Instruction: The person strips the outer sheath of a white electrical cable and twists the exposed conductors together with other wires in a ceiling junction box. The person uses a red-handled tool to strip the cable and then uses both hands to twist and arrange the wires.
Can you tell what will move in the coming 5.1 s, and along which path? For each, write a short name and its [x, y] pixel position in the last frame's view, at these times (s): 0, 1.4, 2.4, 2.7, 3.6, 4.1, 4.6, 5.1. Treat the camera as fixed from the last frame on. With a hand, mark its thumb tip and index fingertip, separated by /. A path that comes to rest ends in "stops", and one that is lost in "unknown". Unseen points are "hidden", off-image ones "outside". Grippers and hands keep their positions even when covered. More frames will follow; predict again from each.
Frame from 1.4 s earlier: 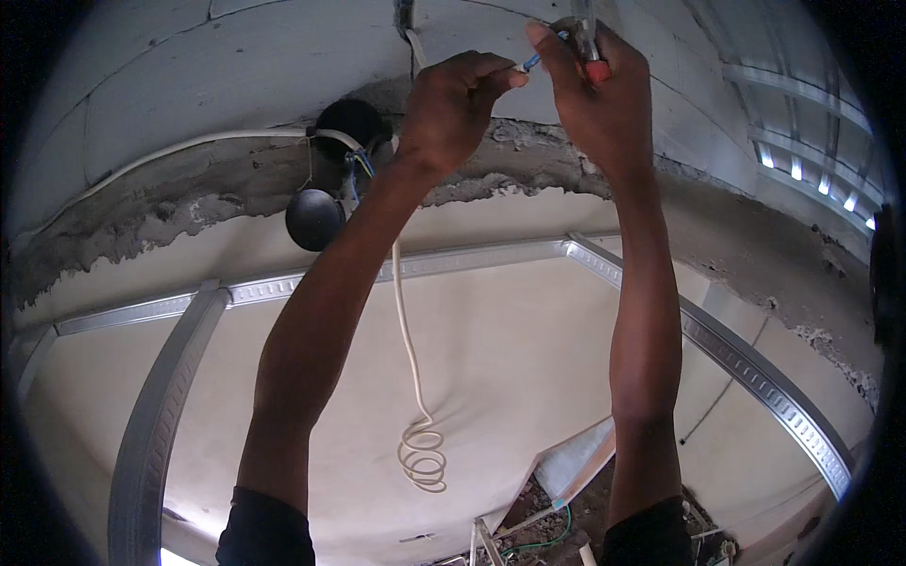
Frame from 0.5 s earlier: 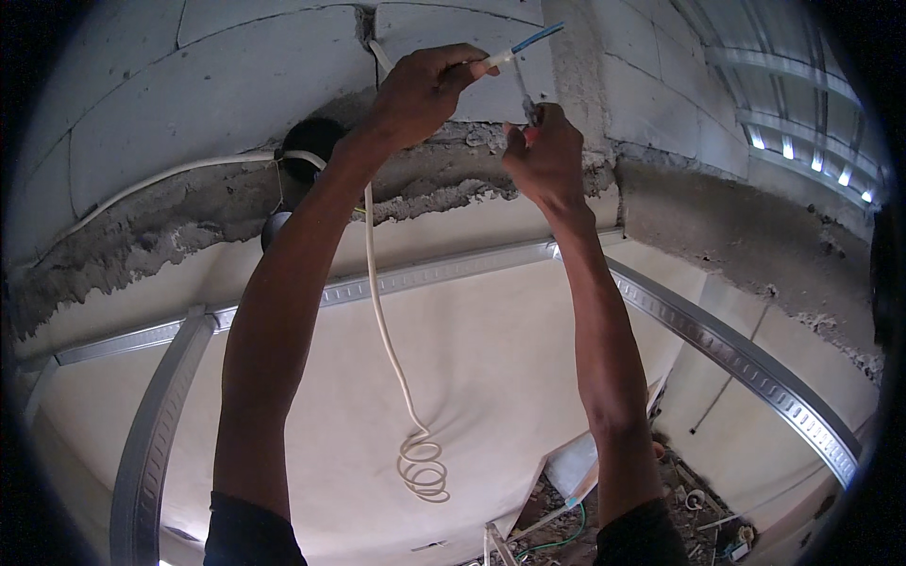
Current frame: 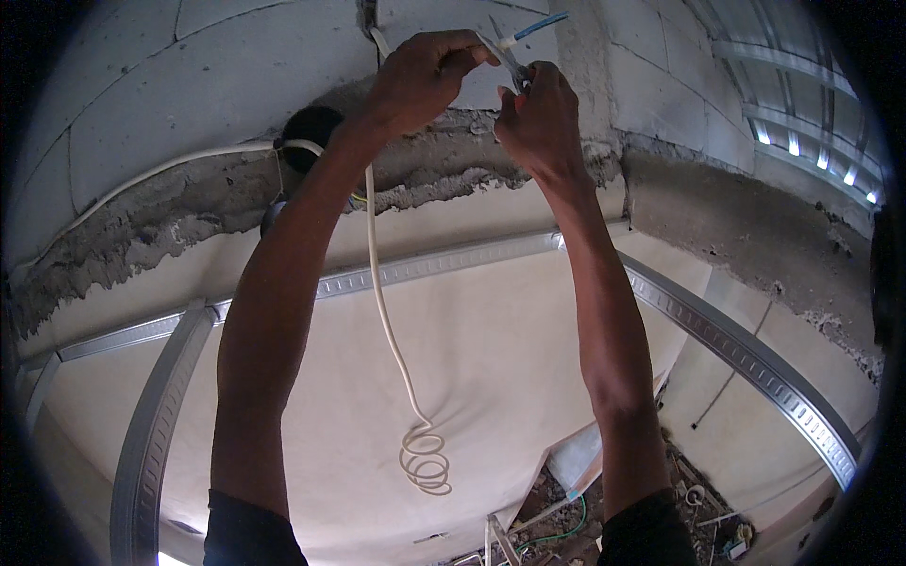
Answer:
red-handled snips: [515, 74] [493, 87] [448, 44] [447, 48] [588, 80] [530, 124] [498, 191] [506, 172]
short white electrical cable: [493, 50] [470, 49] [424, 18] [418, 16] [462, 92] [470, 123] [423, 164] [391, 174]
left hand: [476, 56]/[485, 59] [472, 55]/[471, 63] [418, 30]/[428, 33] [412, 18]/[421, 32] [451, 96]/[451, 96] [449, 125]/[451, 116] [438, 172]/[455, 188] [407, 180]/[420, 192]
right hand: [506, 95]/[529, 79] [451, 127]/[485, 116] [431, 49]/[451, 31] [401, 75]/[436, 67] [550, 71]/[558, 55] [493, 140]/[500, 150] [460, 195]/[455, 197] [478, 180]/[492, 163]

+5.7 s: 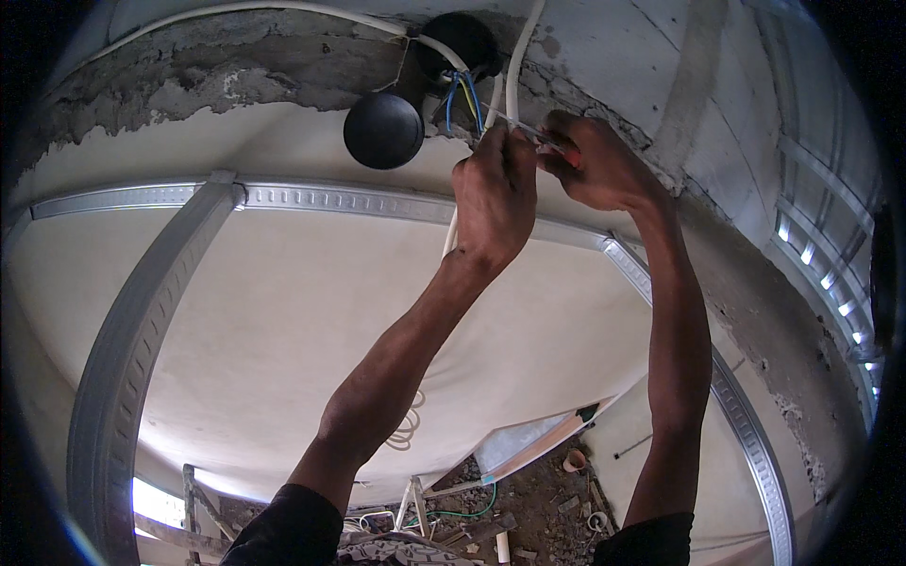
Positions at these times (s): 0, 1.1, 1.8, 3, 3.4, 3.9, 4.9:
red-handled snips: [549, 141] [554, 139] [547, 143] [553, 147] [553, 148] [562, 148] [551, 80]
short white electrical cable: [511, 110] [515, 105] [510, 103] [517, 105] [518, 113] [515, 110] [525, 123]
left hand: [518, 136]/[516, 150] [524, 134]/[520, 151] [512, 132]/[518, 150] [520, 131]/[524, 157] [527, 147]/[518, 157] [526, 150]/[514, 157] [516, 149]/[532, 165]
right hand: [541, 161]/[552, 145] [542, 166]/[548, 151] [540, 160]/[548, 142] [537, 157]/[541, 148] [533, 181]/[540, 161] [555, 207]/[570, 180] [519, 70]/[529, 88]

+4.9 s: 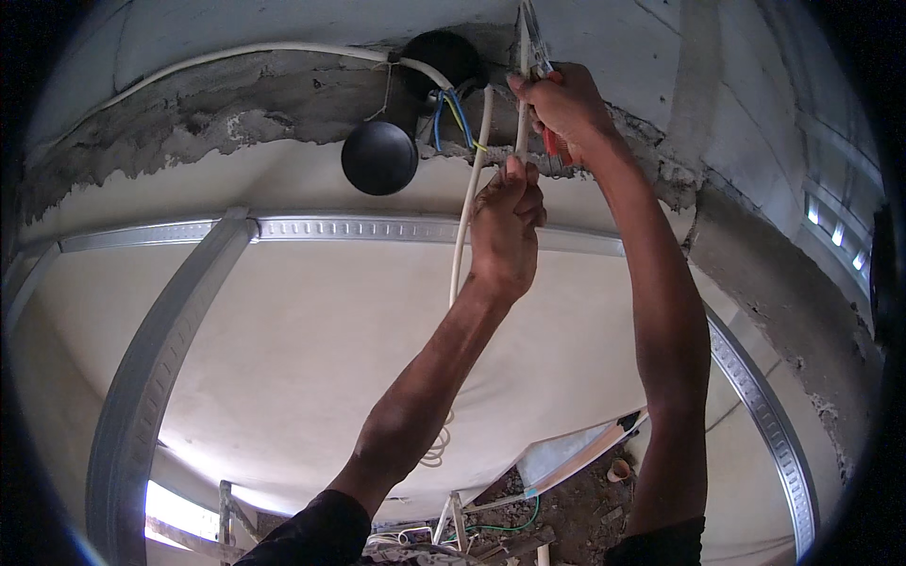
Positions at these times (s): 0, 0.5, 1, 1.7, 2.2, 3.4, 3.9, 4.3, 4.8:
red-handled snips: [545, 85] [545, 83] [568, 190] [551, 180] [556, 182] [551, 174] [555, 178] [561, 180] [568, 192]
left hand: [515, 161]/[532, 175] [520, 185]/[531, 184] [514, 185]/[529, 195] [512, 178]/[530, 191] [523, 178]/[541, 193] [505, 171]/[533, 190] [503, 167]/[528, 185] [509, 173]/[531, 189] [520, 177]/[540, 200]
right hand: [511, 79]/[525, 96] [519, 92]/[540, 108] [579, 202]/[578, 192] [562, 193]/[553, 173] [551, 209]/[562, 195] [549, 191]/[546, 183] [550, 185]/[543, 158] [550, 190]/[556, 178] [557, 208]/[568, 201]

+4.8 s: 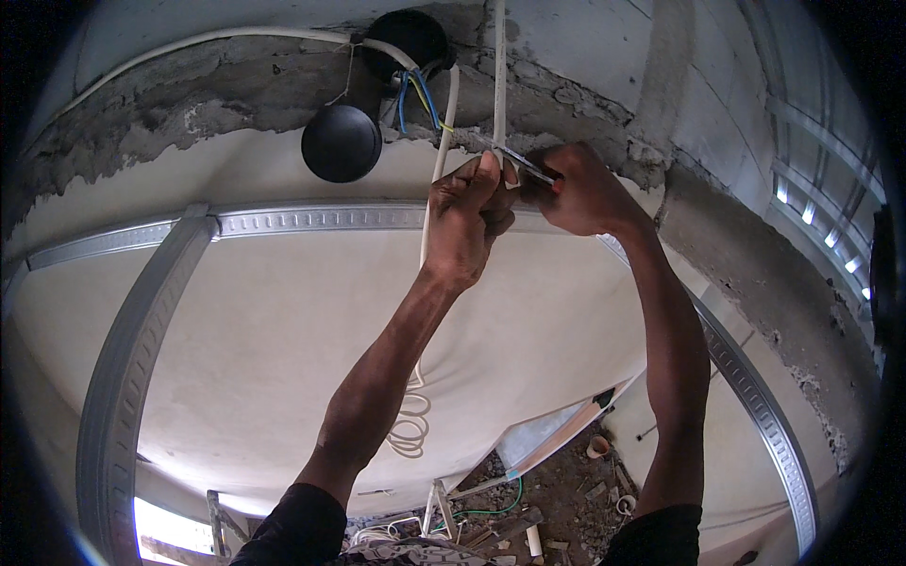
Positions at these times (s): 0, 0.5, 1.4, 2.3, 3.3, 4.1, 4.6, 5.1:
red-handled snips: [538, 173] [560, 190] [501, 12] [499, 8] [493, 14] [499, 10] [528, 12] [540, 52]
short white electrical cable: [500, 122] [488, 124] [508, 119] [507, 124] [492, 120] [501, 121] [509, 87] [499, 80]
left hand: [490, 158]/[510, 182] [484, 155]/[499, 182] [498, 138]/[517, 164] [479, 270]/[502, 295] [482, 154]/[504, 168] [458, 225]/[484, 184] [500, 156]/[527, 136] [485, 55]/[498, 66]
right hand: [527, 190]/[538, 182] [548, 214]/[548, 194] [489, 29]/[514, 16] [482, 30]/[505, 23] [478, 25]/[503, 20] [479, 15]/[502, 27] [495, 18]/[519, 13] [502, 62]/[501, 62]

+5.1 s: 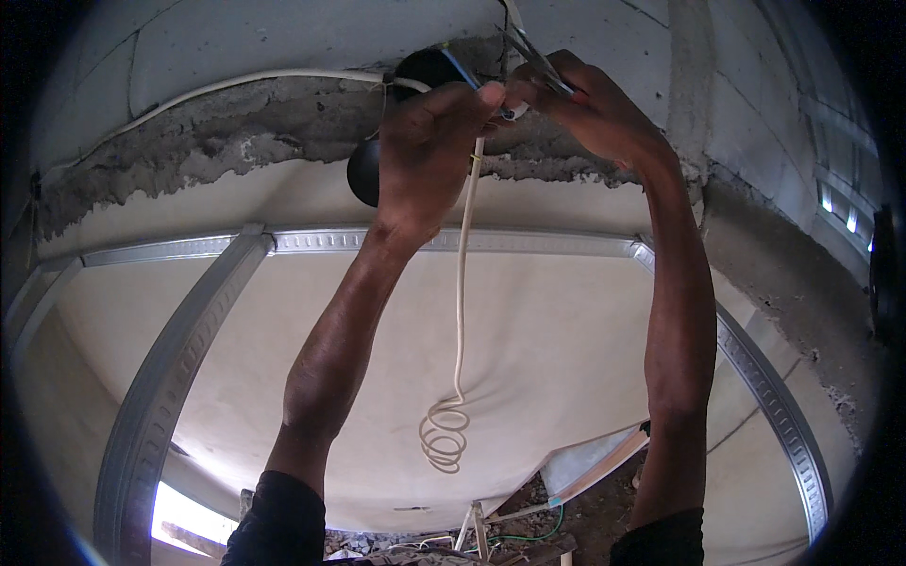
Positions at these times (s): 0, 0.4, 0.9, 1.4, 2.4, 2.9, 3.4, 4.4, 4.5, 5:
red-handled snips: [555, 79] [560, 76] [581, 91] [602, 88] [548, 87] [526, 81] [520, 77] [517, 78] [511, 74] [528, 82]
short white electrical cable: [515, 110] [516, 96] [540, 110] [572, 111] [516, 101] [492, 93] [488, 91] [494, 93] [488, 91] [483, 78]
left hand: [492, 90]/[509, 98] [485, 61]/[480, 73] [488, 82]/[471, 86] [445, 75]/[441, 75] [446, 80]/[438, 71] [435, 73]/[412, 58] [421, 74]/[412, 65] [458, 91]/[451, 81] [429, 86]/[426, 63] [452, 72]/[448, 76]
right hand: [519, 93]/[521, 92] [525, 102]/[537, 86] [546, 109]/[565, 94] [583, 105]/[593, 85] [537, 102]/[548, 74] [508, 91]/[532, 68] [500, 88]/[522, 70] [507, 93]/[510, 76] [497, 91]/[500, 78] [478, 73]/[499, 86]

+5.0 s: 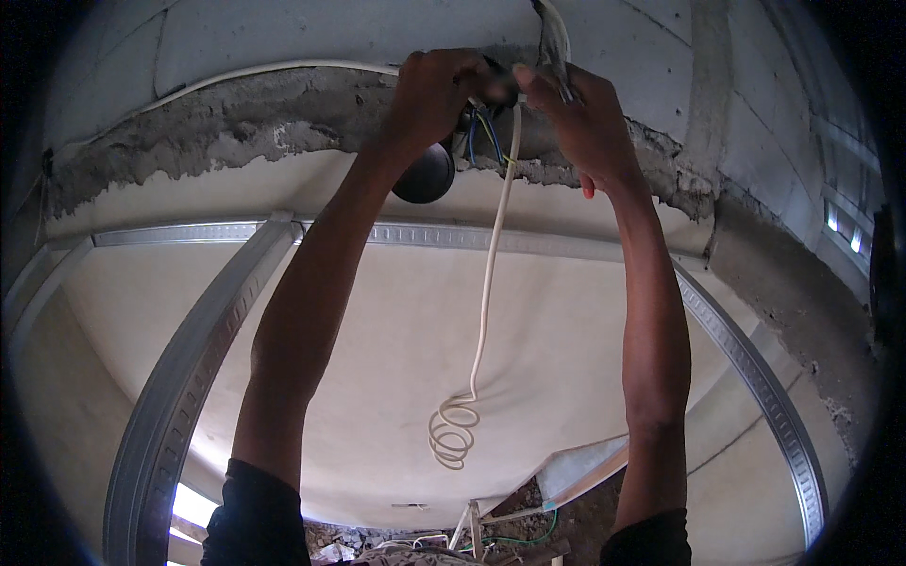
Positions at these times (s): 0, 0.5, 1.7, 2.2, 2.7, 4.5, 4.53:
red-handled snips: [565, 93] [551, 127] [561, 139] [550, 143] [545, 138] [557, 147] [557, 145]
short white electrical cable: [521, 85] [510, 90] [514, 95] [508, 96] [506, 95] [528, 96] [527, 96]
right hand: [520, 81]/[535, 94] [509, 82]/[510, 115] [529, 99]/[551, 134] [516, 98]/[527, 124] [514, 95]/[513, 114] [523, 133]/[534, 154] [527, 132]/[537, 153]

